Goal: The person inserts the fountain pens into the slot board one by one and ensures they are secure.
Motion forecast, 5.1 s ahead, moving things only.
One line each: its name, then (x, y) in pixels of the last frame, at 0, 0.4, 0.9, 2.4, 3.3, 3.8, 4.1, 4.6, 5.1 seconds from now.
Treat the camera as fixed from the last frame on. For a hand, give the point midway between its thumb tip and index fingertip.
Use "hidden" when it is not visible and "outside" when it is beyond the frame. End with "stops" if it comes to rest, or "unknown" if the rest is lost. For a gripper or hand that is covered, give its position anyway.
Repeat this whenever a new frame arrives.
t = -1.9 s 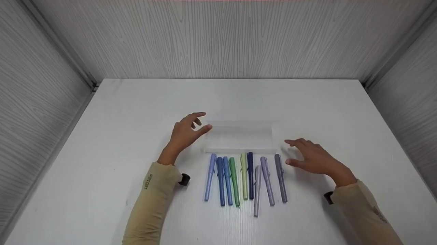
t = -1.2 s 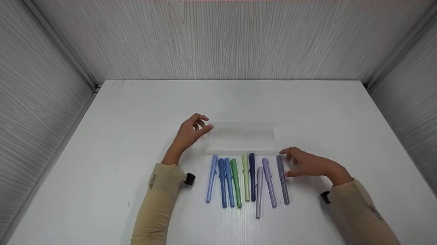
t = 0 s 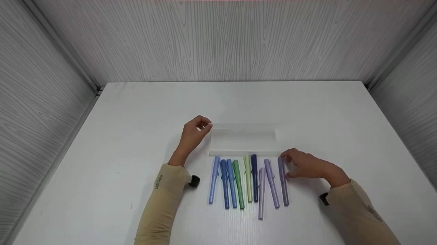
dark gray-purple fountain pen: (283, 181) (283, 181) (282, 179) (285, 184) (285, 176) (284, 165) (284, 156) (282, 140) (280, 132)
right hand: (281, 163) (280, 163) (279, 159) (272, 166) (273, 157) (276, 147) (277, 138) (278, 123) (277, 116)

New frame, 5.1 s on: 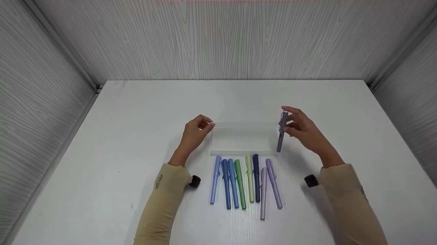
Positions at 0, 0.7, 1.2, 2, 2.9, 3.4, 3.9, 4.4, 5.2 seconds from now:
right hand: (279, 115) (279, 112) (278, 117) (275, 118) (276, 114) (275, 114) (277, 113) (282, 115) (276, 141)

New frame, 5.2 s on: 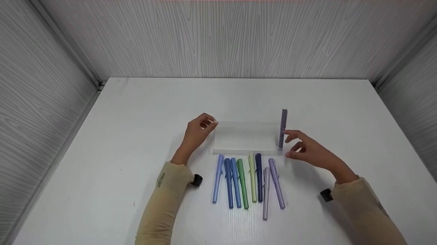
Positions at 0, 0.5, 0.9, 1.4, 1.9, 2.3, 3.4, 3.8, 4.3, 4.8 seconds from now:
lavender fountain pen: (277, 183) (277, 183) (277, 183) (277, 183) (277, 183) (277, 184) (282, 178) (283, 173) (288, 167) (286, 155)
right hand: (280, 141) (276, 159) (273, 162) (272, 166) (272, 166) (272, 166) (275, 159) (277, 155) (284, 147) (285, 136)

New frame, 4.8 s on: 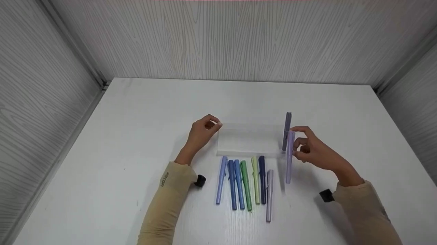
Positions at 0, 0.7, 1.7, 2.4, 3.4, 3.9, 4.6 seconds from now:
lavender fountain pen: (290, 157) (288, 142) (285, 131) (283, 132) stops
right hand: (288, 139) (289, 126) (287, 117) (283, 120) (278, 121) stops

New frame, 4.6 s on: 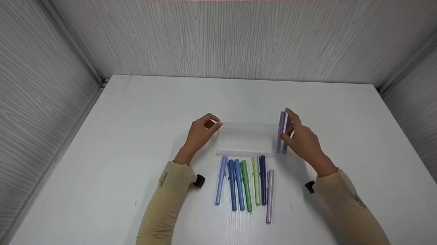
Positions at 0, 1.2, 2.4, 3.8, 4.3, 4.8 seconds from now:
pale lilac fountain pen: (270, 196) (270, 196) (270, 196) (275, 198) (279, 195) (279, 189)
right hand: (280, 118) (271, 150) (266, 174) (267, 178) (269, 174) (271, 167)

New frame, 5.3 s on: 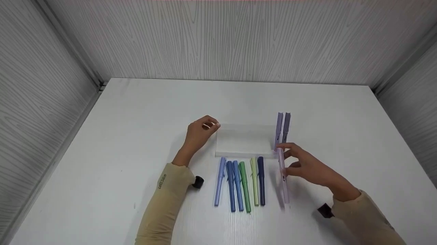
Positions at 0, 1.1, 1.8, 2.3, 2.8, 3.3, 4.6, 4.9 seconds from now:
pale lilac fountain pen: (283, 177) (285, 142) (280, 133) (278, 130) (275, 131) stops
right hand: (274, 155) (282, 126) (276, 118) (275, 117) (274, 117) (271, 121) (271, 118) (271, 117)

